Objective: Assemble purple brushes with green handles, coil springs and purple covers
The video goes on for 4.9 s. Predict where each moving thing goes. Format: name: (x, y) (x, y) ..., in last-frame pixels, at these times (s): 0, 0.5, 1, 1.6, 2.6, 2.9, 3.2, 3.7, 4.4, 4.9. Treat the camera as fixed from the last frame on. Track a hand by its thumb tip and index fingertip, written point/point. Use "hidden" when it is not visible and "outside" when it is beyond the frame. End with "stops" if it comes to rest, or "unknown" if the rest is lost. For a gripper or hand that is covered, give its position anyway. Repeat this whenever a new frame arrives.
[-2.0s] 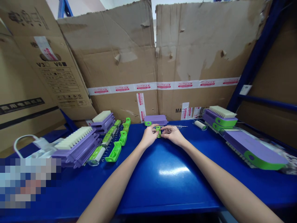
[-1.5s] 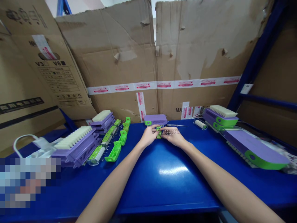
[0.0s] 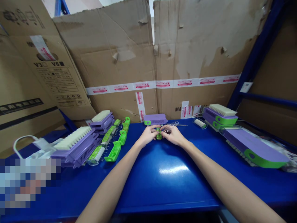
metal coil spring: (170, 126) (172, 125) (171, 124) (169, 133) (169, 133) (169, 131) (166, 131) (167, 141) (162, 127) (168, 126)

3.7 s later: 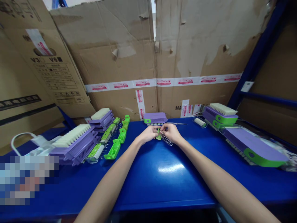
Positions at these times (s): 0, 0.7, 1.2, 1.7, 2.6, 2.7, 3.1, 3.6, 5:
small green plastic insert: (159, 134) (157, 129) (159, 128) (159, 125) (154, 125) (152, 126) (146, 126) (155, 125) (185, 121)
metal coil spring: (167, 139) (161, 126) (168, 125) (173, 122) (167, 123) (164, 123) (158, 133) (167, 138) (173, 117)
left hand: (159, 137)/(165, 129) (159, 132)/(160, 124) (161, 131)/(159, 122) (162, 129)/(158, 120) (155, 124)/(155, 119) (153, 123)/(153, 120) (150, 126)/(149, 125) (160, 124)/(155, 122) (154, 130)/(153, 118)
right hand: (161, 132)/(161, 132) (158, 132)/(157, 126) (160, 127)/(161, 125) (161, 123)/(163, 124) (160, 129)/(161, 122) (166, 128)/(165, 122) (188, 122)/(191, 118) (158, 125)/(157, 120) (185, 118)/(186, 120)

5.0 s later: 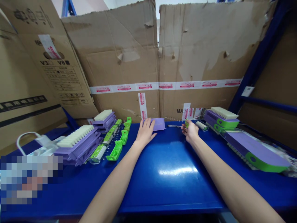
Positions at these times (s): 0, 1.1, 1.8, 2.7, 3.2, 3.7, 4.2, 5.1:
small green plastic insert: (187, 124) (188, 114) (171, 122) (165, 125) (158, 127) stops
metal coil spring: (175, 120) (174, 118) (158, 124) (156, 126) hidden hidden hidden hidden
left hand: (156, 132)/(155, 120) (150, 130)/(152, 118) (154, 129)/(150, 116) (152, 129)/(149, 116) (152, 130)/(151, 117) (154, 131)/(153, 117) stops
right hand: (186, 121)/(187, 123) (189, 114)/(190, 117) (170, 128)/(171, 127) (166, 130)/(164, 129) (162, 130)/(157, 124) (162, 129)/(157, 125) (160, 130)/(156, 126) (162, 130)/(159, 125)

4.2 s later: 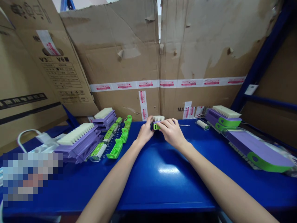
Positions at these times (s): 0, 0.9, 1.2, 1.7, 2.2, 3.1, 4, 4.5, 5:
purple brush with white bristles: (158, 122) (158, 122) (158, 122) (159, 123) (159, 123) (159, 123) (158, 125) (157, 127) (151, 127)
white roller in green holder: (203, 125) (203, 125) (203, 125) (203, 125) (196, 125) (186, 125) (169, 129) (169, 130) (164, 131)
clear plastic cover: (204, 126) (204, 126) (204, 126) (204, 126) (196, 125) (183, 123) (173, 130) (183, 134) (184, 131)
left hand: (154, 129)/(154, 116) (154, 129)/(154, 116) (154, 130)/(154, 116) (154, 130)/(155, 117) (153, 130)/(154, 117) (153, 130)/(155, 117) (159, 133)/(159, 119) (161, 137)/(159, 121) (159, 133)/(162, 121)
right hand: (161, 128)/(157, 125) (163, 128)/(160, 124) (162, 128)/(160, 122) (173, 119)/(172, 117) (195, 125)/(198, 124) (184, 117)/(183, 120) (170, 121)/(173, 114) (169, 126)/(167, 125) (163, 127)/(161, 124)

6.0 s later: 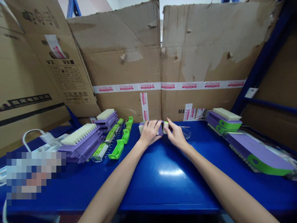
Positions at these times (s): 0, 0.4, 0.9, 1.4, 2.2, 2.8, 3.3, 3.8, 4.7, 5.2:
clear plastic cover: (186, 133) (186, 133) (186, 133) (186, 133) (186, 133) (186, 133) (186, 133) (179, 131) (170, 132) (168, 133)
right hand: (165, 127)/(165, 117) (166, 127)/(165, 116) (166, 123)/(165, 118) (166, 125)/(161, 129) (166, 126)/(163, 129) (166, 125)/(164, 129) (165, 123)/(160, 129) (183, 116)/(178, 119) (167, 131)/(170, 117) (165, 128)/(168, 118)

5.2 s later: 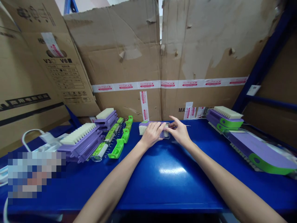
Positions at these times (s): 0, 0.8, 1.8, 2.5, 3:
purple brush with white bristles: (152, 129) (163, 128) (166, 130) (163, 144) (162, 133)
white roller in green holder: (166, 131) (176, 131) (173, 138) (155, 155) hidden
clear plastic cover: (168, 133) (178, 132) (174, 141) (154, 159) hidden
left hand: (164, 137)/(165, 124) (156, 126)/(149, 117) (159, 128)/(151, 117) (168, 148)/(163, 124) (157, 129)/(158, 121)
right hand: (165, 128)/(168, 117) (173, 125)/(178, 123) (176, 122)/(178, 120) (170, 124)/(166, 119) (162, 135)/(164, 123)

